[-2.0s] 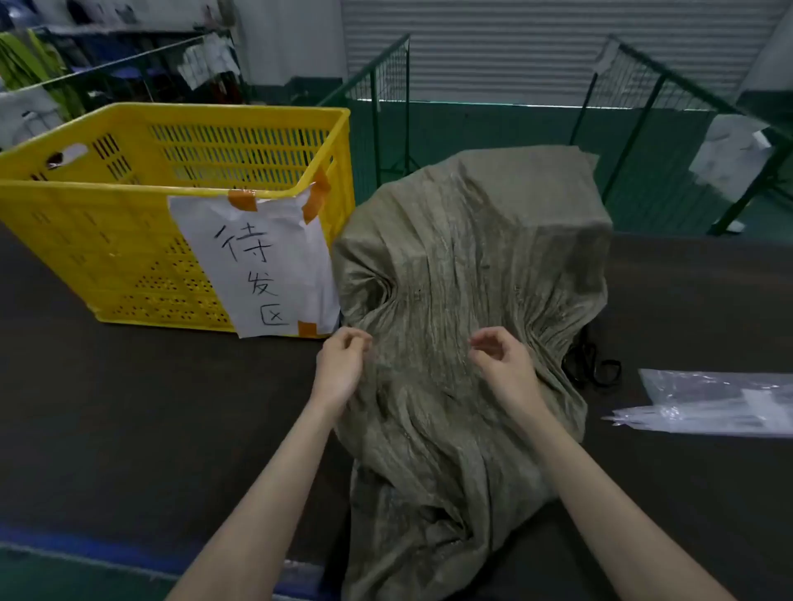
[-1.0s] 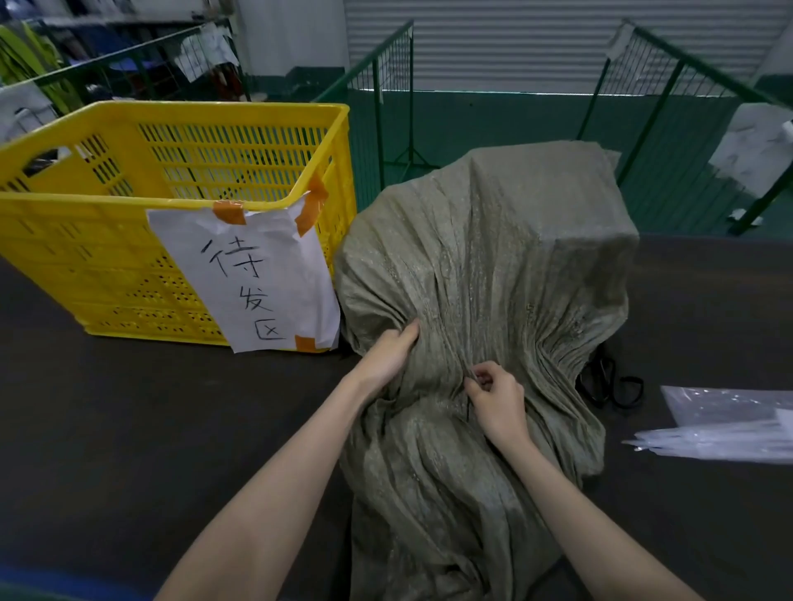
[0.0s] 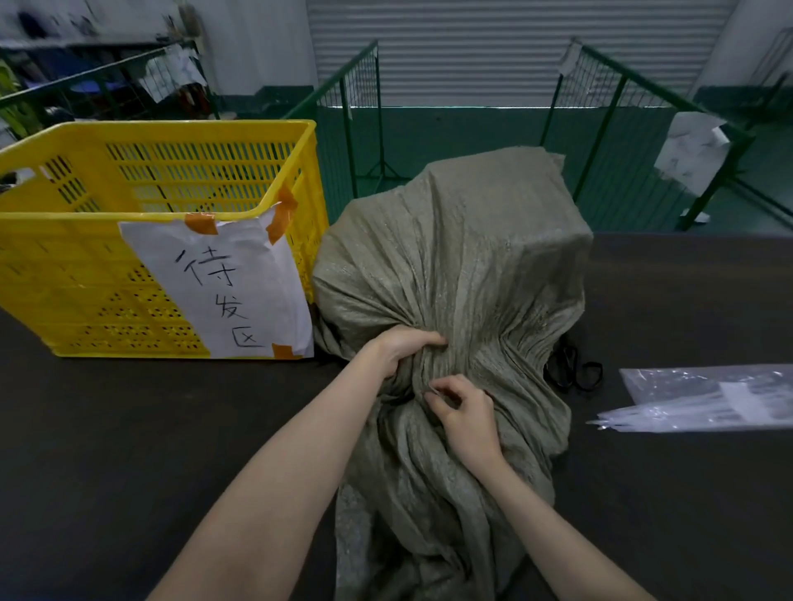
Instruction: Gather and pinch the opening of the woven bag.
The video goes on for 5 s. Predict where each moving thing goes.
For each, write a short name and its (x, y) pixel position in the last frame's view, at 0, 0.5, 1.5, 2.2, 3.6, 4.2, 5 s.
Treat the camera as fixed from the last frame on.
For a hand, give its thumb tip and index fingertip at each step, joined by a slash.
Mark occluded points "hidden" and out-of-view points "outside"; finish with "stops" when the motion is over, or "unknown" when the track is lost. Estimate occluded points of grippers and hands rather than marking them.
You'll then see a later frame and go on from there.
left hand: (453, 343)/(441, 349) (421, 326)/(412, 332) (456, 346)/(445, 363) (446, 350)/(445, 355) (452, 371)/(462, 369) (497, 343)/(493, 363) (479, 349)/(475, 350)
right hand: (427, 395)/(426, 389) (496, 347)/(516, 334) (485, 356)/(478, 358) (496, 378)/(502, 411) (471, 378)/(483, 381) (481, 388)/(471, 380) (520, 441)/(538, 485)

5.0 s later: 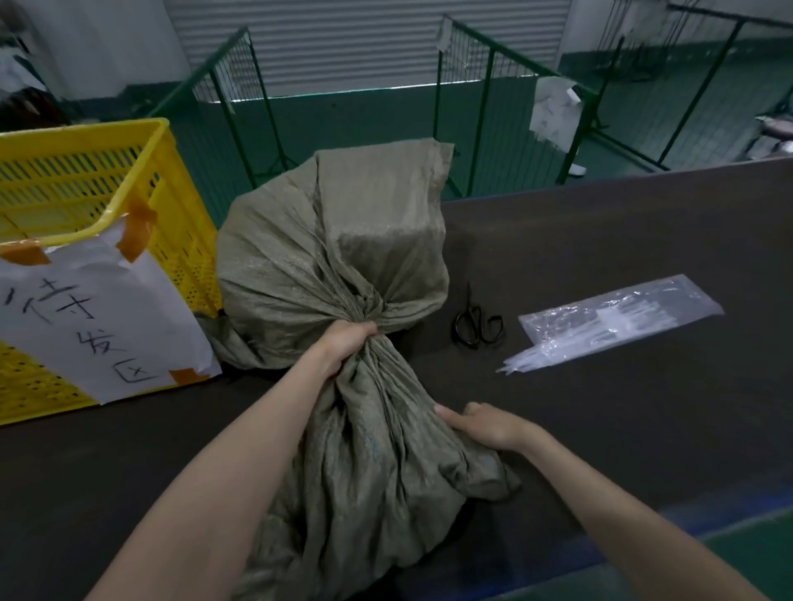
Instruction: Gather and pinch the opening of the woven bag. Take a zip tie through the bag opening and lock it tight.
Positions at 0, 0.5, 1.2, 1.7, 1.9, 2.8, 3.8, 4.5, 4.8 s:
gray-green woven bag: (353, 335) (364, 328) (363, 323) (354, 323) (357, 320) (349, 326) (354, 333) (340, 339) (337, 345)
white zip tie: hidden hidden hidden (478, 343) (457, 348) (408, 325) (406, 341) (376, 346) (460, 357)
left hand: (382, 327)/(381, 329) (388, 325)/(381, 329) (385, 333)/(383, 333) (386, 332)/(382, 331) (390, 330)/(385, 333) (383, 337)/(378, 333) (381, 340)/(377, 340) (369, 341)/(365, 349) (332, 341)/(339, 345)
right hand: (432, 405)/(457, 439) (524, 362)/(519, 357) (513, 353)/(516, 351) (444, 346)/(457, 340) (414, 350)/(425, 345) (439, 308)/(453, 310) (438, 330)/(431, 342) (374, 355)/(366, 357) (372, 352)/(375, 362)

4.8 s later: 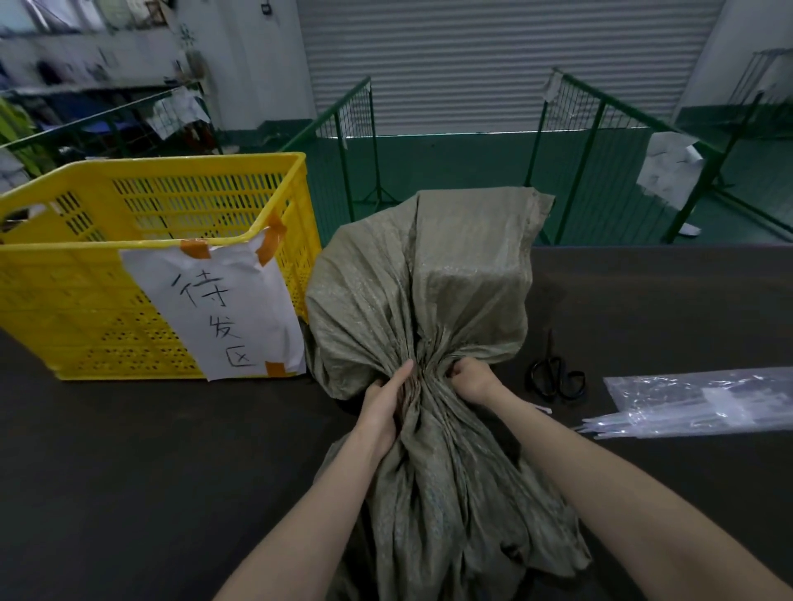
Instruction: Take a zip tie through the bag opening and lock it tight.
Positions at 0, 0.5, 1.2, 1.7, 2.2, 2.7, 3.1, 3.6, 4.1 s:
gray-green woven bag: (428, 366) (418, 349) stops
white zip tie: (535, 406) (524, 395) (317, 346) (374, 310) (396, 273) (427, 273) (454, 293) stops
left hand: (411, 363)/(416, 369) (353, 405)/(363, 398) (333, 346)/(315, 341) (371, 301)/(374, 302) (396, 287)/(396, 280) (417, 284)/(418, 276) (437, 295)/(441, 302) (437, 297)/(438, 312) (435, 297)/(436, 312)
right hand: (444, 383)/(446, 393) (448, 382)/(456, 390) (464, 375)/(471, 372) (473, 339)/(475, 345) (467, 310)/(460, 324) (468, 306)/(465, 306) (463, 301)/(459, 300) (464, 299)/(462, 308) (460, 302)/(455, 310)

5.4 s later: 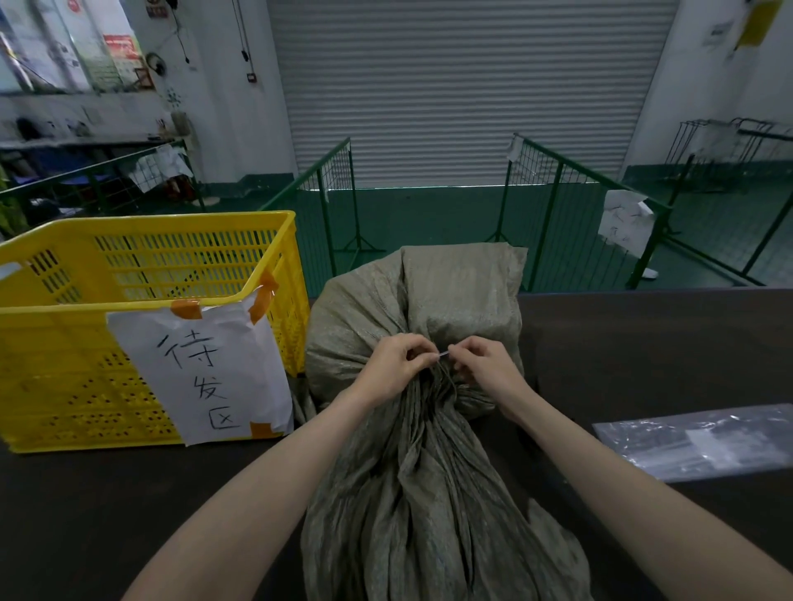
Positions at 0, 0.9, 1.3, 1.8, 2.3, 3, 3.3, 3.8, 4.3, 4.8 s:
white zip tie: (444, 354) (446, 348) (391, 379) (432, 362) (437, 360) (443, 370) (451, 373) (445, 379) (447, 388) (450, 392)
left hand: (437, 356)/(438, 356) (428, 357)/(425, 359) (379, 376)/(379, 380) (418, 367)/(416, 369) (418, 373)/(418, 369) (421, 380)/(425, 375) (431, 384)/(433, 377) (416, 401)/(418, 394) (417, 407)/(419, 397) (417, 408)/(417, 400)
right hand: (448, 348)/(447, 358) (468, 335)/(466, 348) (546, 301)/(541, 309) (434, 340)/(444, 373) (463, 319)/(470, 354) (438, 358)/(444, 390) (452, 354)/(463, 386) (445, 358)/(466, 393) (453, 365)/(472, 401) (459, 369)/(479, 408)

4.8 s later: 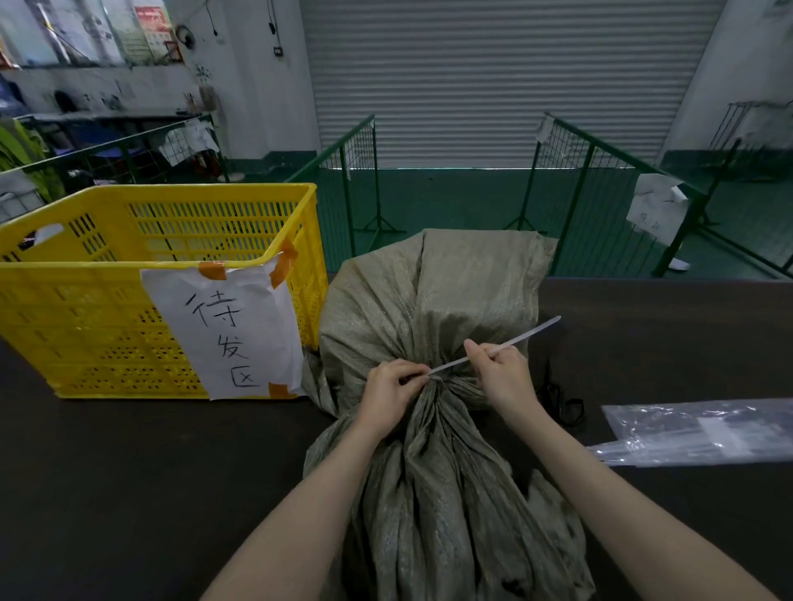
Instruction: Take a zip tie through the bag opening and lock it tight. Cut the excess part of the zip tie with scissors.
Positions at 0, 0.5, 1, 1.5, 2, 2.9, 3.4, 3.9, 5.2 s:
white zip tie: (458, 362) (430, 356) (427, 356) (428, 354) (415, 350) (392, 360) (402, 357) (403, 359) (428, 379)
black scissors: (559, 401) (559, 401) (546, 392) (546, 408) (569, 380) (459, 402) (445, 393) (444, 397) (548, 412)
left hand: (426, 377)/(426, 369) (420, 374)/(421, 369) (419, 374)/(422, 371) (416, 376)/(422, 373) (418, 371)/(423, 377) (371, 344)/(376, 355) (390, 338)/(392, 352) (390, 334)/(393, 347) (393, 360)/(404, 374)
right hand: (468, 340)/(486, 378) (484, 365)/(487, 391) (546, 409)/(547, 401) (555, 419)/(568, 412) (568, 396)/(584, 398) (447, 436)/(484, 404) (444, 415)/(468, 385) (443, 415)/(470, 401) (556, 431)/(566, 426)

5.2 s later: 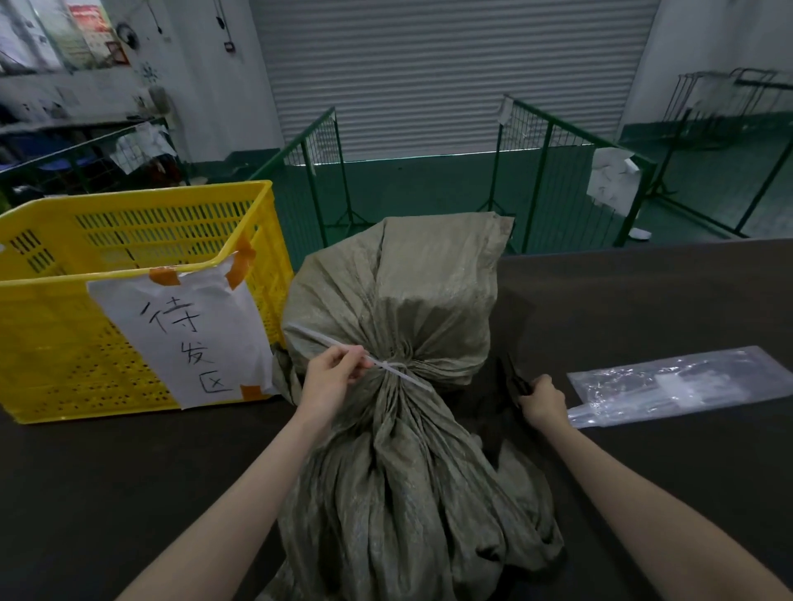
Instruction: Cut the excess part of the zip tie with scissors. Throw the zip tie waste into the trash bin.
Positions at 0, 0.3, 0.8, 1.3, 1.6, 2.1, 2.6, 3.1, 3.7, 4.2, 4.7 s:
white zip tie tail: (362, 357) (365, 356) (372, 361) (356, 430) (327, 506) outside outside outside hidden hidden hidden
black scissors: (517, 384) (526, 389) (542, 395) stops
left hand: (358, 348)/(369, 360) (363, 348)/(375, 357) (374, 355)/(386, 364) (350, 424)/(365, 430) (275, 515)/(294, 517) outside outside outside outside outside outside
right hand: (524, 400)/(533, 395) (538, 404)/(540, 394) (499, 382)/(489, 374) (427, 445)/(428, 456) (418, 476)/(409, 496) outside outside outside outside outside outside

